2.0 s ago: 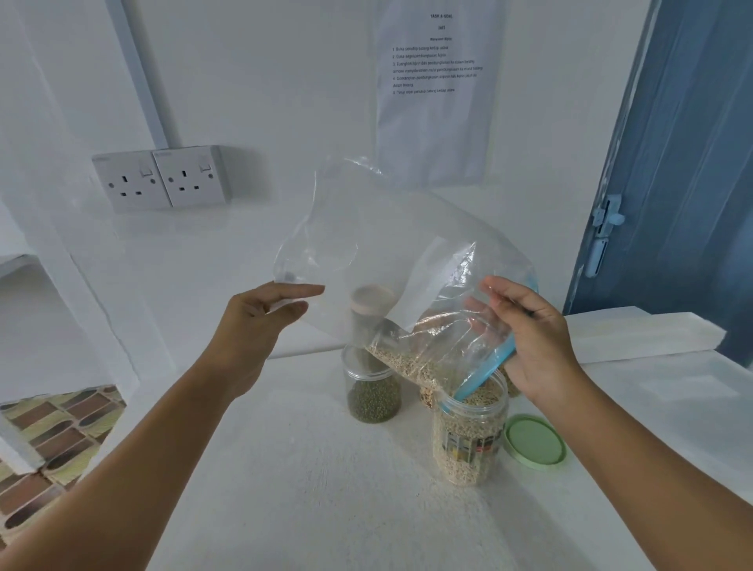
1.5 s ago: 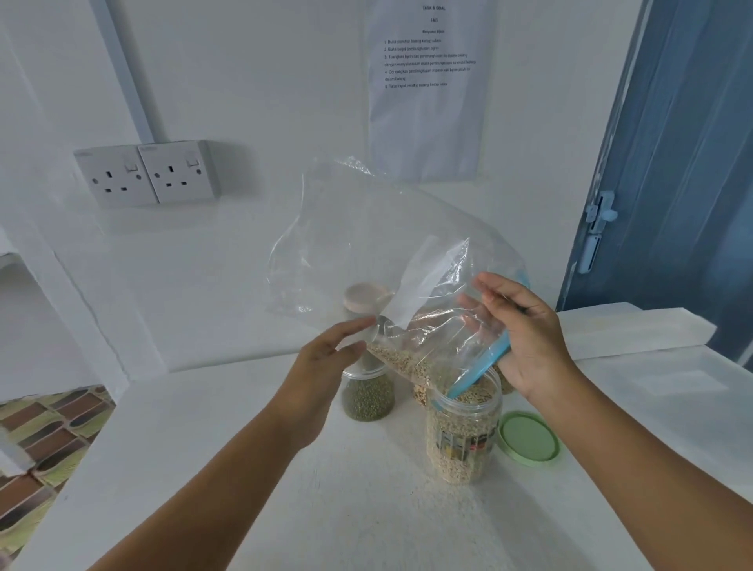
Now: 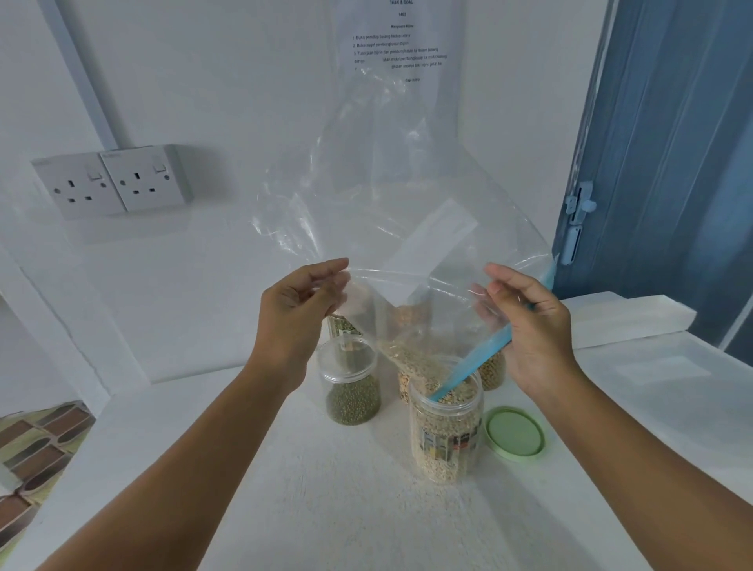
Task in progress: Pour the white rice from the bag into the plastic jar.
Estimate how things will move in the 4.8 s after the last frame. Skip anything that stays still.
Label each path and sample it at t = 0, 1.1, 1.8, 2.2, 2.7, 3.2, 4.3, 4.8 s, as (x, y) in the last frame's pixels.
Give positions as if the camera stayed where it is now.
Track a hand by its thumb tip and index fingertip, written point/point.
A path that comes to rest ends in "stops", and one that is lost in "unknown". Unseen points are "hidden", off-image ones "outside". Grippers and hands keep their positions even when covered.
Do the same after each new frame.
clear zip bag with blue seal: (400, 241) (420, 279) (428, 317) (432, 315) (434, 313) stops
left hand: (337, 282)/(343, 263) (394, 346)/(406, 322) (405, 334)/(415, 316) (419, 345)/(433, 331) (426, 353)/(435, 336) (427, 357)/(434, 330) (431, 361)/(430, 322) (422, 349)/(430, 318)
right hand: (490, 287)/(490, 268) (479, 312)/(480, 290) (467, 338)/(485, 307) (465, 344)/(480, 306) (462, 343)/(480, 303) (462, 337)/(480, 299) (452, 340)/(477, 300) (454, 341)/(479, 296)

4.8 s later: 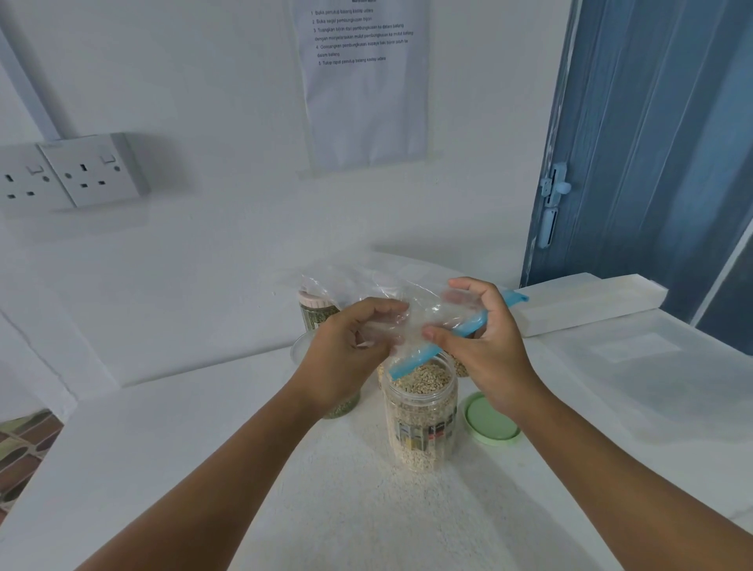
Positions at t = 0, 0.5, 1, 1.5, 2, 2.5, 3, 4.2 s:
clear zip bag with blue seal: (406, 297) (405, 298) (407, 298) (408, 298) (403, 298) (413, 305) (410, 288) (217, 382)
left hand: (394, 339)/(401, 307) (400, 345)/(400, 311) (400, 348)/(407, 311) (399, 341)/(403, 312) (399, 347)/(399, 311) (392, 334)/(396, 297) (329, 313)/(353, 274) (186, 292)/(217, 266)
right hand: (425, 329)/(450, 283) (421, 329)/(447, 287) (421, 332)/(449, 283) (423, 328)/(451, 284) (419, 328)/(448, 284) (450, 302)/(451, 286) (450, 261)/(440, 232) (311, 276)/(296, 254)

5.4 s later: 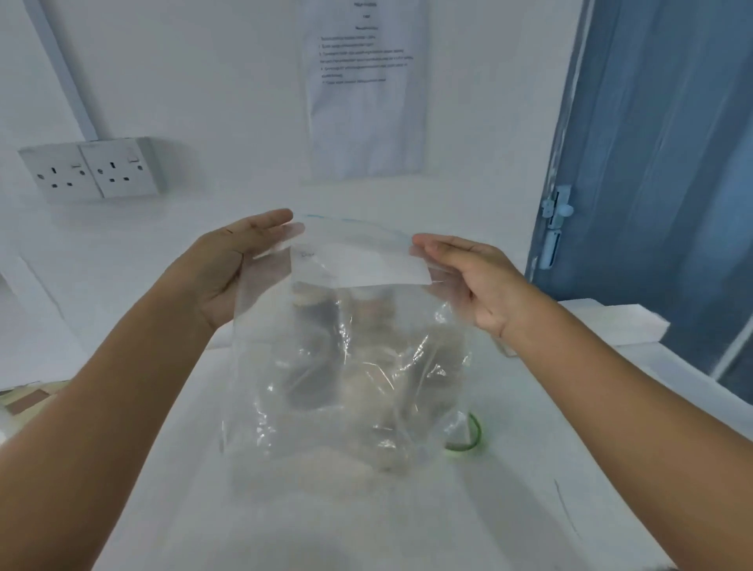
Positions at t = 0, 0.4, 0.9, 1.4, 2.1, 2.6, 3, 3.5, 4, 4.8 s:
clear zip bag with blue seal: (351, 341) (499, 350) (540, 349) (628, 359) (655, 429) (658, 435) (658, 428) (637, 415) (679, 406) (662, 411)
long white cardboard box: (618, 325) (618, 325) (618, 325) (618, 325) (618, 325) (527, 337) (519, 331) (527, 334) (558, 332) (592, 331)
left hand: (283, 235)/(291, 218) (421, 257)/(427, 245) (469, 266)/(474, 252) (538, 293)/(538, 274) (577, 387)/(570, 380) (584, 328)/(582, 320) (567, 328)/(576, 316) (564, 332)/(575, 320) (646, 323)/(601, 307) (697, 467)/(635, 397)
right hand: (426, 248)/(415, 242) (545, 277)/(534, 271) (583, 286)/(569, 285) (654, 291)/(634, 283) (680, 368)/(664, 365) (676, 373)/(664, 372) (675, 368)/(659, 361) (652, 353)/(642, 346) (657, 324)/(639, 324) (660, 423)/(633, 384)

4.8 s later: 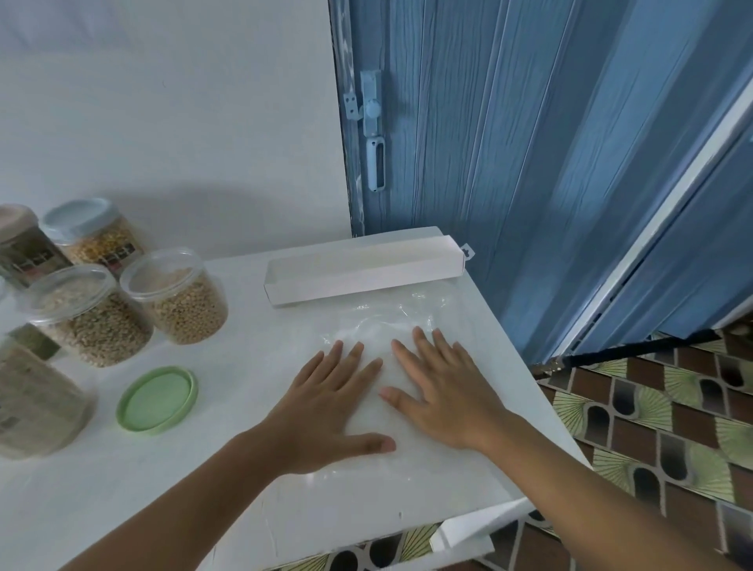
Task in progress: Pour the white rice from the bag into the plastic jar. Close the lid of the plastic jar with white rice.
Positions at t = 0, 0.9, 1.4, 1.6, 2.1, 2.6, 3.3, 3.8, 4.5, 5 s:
clear zip bag with blue seal: (382, 377) (353, 366) stops
tall labelled jar of white grains: (33, 400) (33, 400) (33, 400) (33, 400) (33, 381) (121, 381) stops
green jar lid: (156, 399) (156, 399) (156, 399) (156, 399) (114, 368) (36, 328) (45, 334) (48, 326) (43, 332) (63, 331)
left hand: (391, 442)/(380, 355) (376, 400)/(364, 349) (45, 384)/outside outside (6, 389)/outside (81, 396)/(46, 322) (81, 392)/(51, 320) (73, 393)/(49, 323) (76, 394)/(56, 322) (76, 394)/(57, 319)
right hand: (385, 388)/(395, 337) (386, 397)/(393, 330) (219, 398)/(236, 343) (145, 433)/(190, 360) (96, 424)/(132, 338) outside/(35, 285) (19, 390)/(14, 296) (16, 380)/(30, 281) outside/(73, 315) (26, 374)/(77, 303)

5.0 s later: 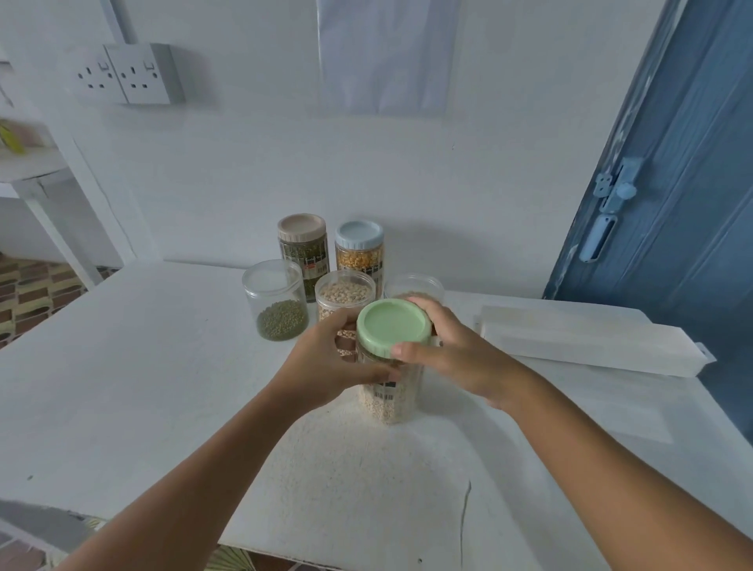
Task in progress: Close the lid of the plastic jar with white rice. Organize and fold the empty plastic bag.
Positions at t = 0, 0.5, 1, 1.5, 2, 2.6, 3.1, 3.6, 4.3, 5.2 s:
clear zip bag with blue seal: (612, 430) (612, 430) (612, 430) (612, 430) (612, 430) (612, 430) (612, 430) (612, 430) (618, 441) (607, 449)
tall labelled jar of white grains: (391, 374) (394, 375) (465, 362) (470, 353) (440, 306) (429, 268) stops
green jar lid: (394, 325) (399, 326) (475, 316) (478, 306) (445, 267) (433, 236) stops
long white cardboard box: (591, 341) (591, 341) (591, 341) (591, 341) (591, 341) (591, 341) (591, 340) (589, 351) (606, 374) (602, 391)
short clear tub of tan beans: (414, 288) (414, 288) (416, 318) (405, 348) (396, 358) (418, 333) (423, 323) (402, 310) stops
left hand: (399, 378)/(379, 313) (402, 379)/(382, 314) (418, 348)/(423, 271) (409, 348)/(418, 305) (401, 363)/(411, 318) (421, 333)/(426, 300) (427, 330)/(427, 297) (559, 300)/(547, 289) (548, 330)/(545, 317) (558, 353)/(566, 333)
right hand: (385, 352)/(395, 305) (388, 356)/(415, 311) (460, 364)/(466, 302) (473, 361)/(471, 299) (450, 309)/(443, 268) (441, 275)/(439, 229) (525, 331)/(527, 313) (610, 363)/(601, 373) (623, 385)/(643, 403) (615, 409)/(649, 416)

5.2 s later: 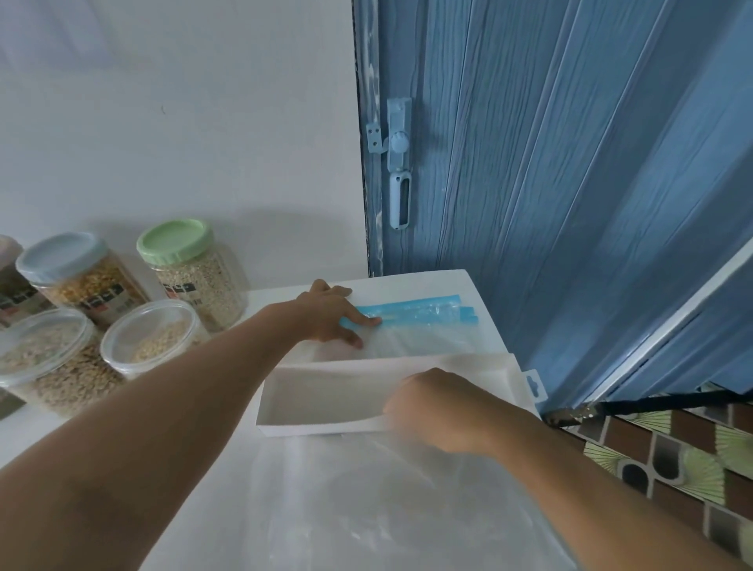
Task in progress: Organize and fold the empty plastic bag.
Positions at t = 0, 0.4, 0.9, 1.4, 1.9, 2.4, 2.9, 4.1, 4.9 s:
clear zip bag with blue seal: (400, 459) (401, 489) (397, 492) (401, 504) (402, 411) (404, 441) (404, 427) (391, 438) (396, 455)
long white cardboard box: (392, 393) (398, 414) (397, 418) (401, 443) (404, 483) (401, 560) (407, 550) (384, 270) (385, 289)
stack of empty zip bags: (394, 477) (394, 477) (394, 477) (394, 477) (405, 391) (407, 409) (404, 399) (389, 449) (393, 467)
left hand: (365, 347)/(379, 318) (371, 352)/(378, 316) (370, 369)/(360, 338) (373, 384)/(360, 337) (371, 382)/(361, 336) (371, 383)/(362, 335) (368, 379)/(359, 325) (354, 389)/(328, 345) (324, 359)/(292, 331)
right hand: (398, 416)/(423, 422) (404, 441)/(423, 452) (395, 448)/(395, 448) (400, 474)/(389, 476) (416, 517)/(396, 528) outside (441, 568)/(420, 556) (393, 281)/(380, 287) (413, 321)/(413, 304)

